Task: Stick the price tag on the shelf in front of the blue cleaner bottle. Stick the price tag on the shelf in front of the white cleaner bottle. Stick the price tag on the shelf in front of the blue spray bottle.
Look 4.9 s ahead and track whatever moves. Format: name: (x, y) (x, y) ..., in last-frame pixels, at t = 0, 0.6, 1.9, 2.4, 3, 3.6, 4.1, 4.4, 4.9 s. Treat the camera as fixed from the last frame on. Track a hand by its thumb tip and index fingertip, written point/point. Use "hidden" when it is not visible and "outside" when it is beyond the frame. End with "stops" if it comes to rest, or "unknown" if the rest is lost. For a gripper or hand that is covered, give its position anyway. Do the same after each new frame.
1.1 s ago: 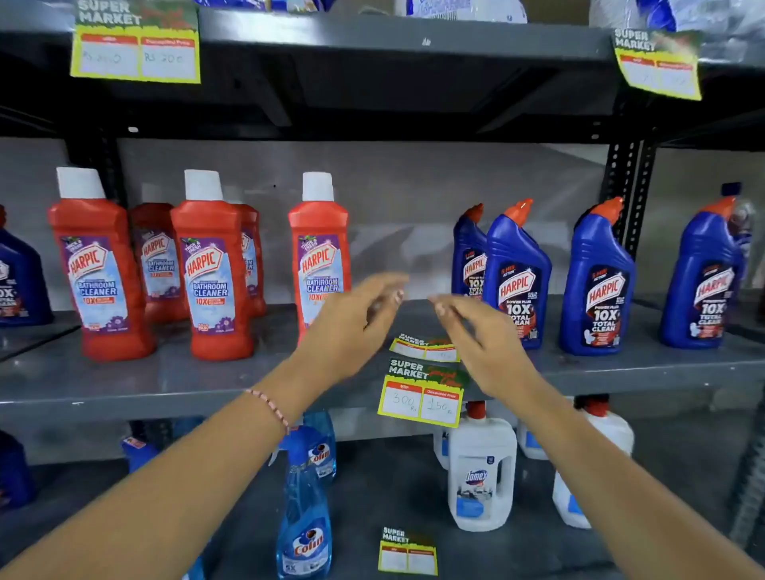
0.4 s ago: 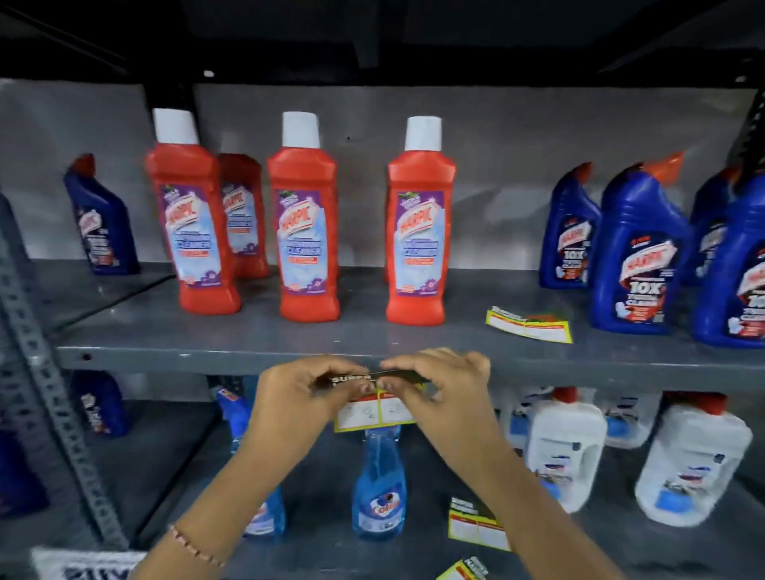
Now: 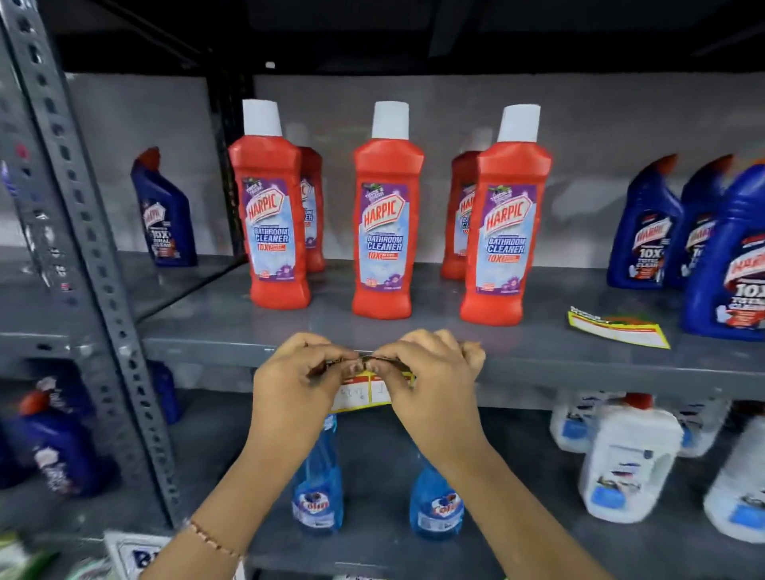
yellow and green price tag: (618, 328) (618, 328) outside outside stops
yellow and green price tag: (542, 578) (542, 578) hidden hidden outside outside outside outside outside
left hand: (344, 368)/(358, 357) (357, 354)/(389, 341) outside outside outside/(555, 571) outside (350, 574)/outside outside/(356, 579) (503, 528)/(512, 514)
right hand: (374, 363)/(376, 359) (519, 328)/(521, 316) outside outside outside/(601, 575) outside (386, 579)/outside (420, 573)/(420, 572) (547, 525)/(546, 510)

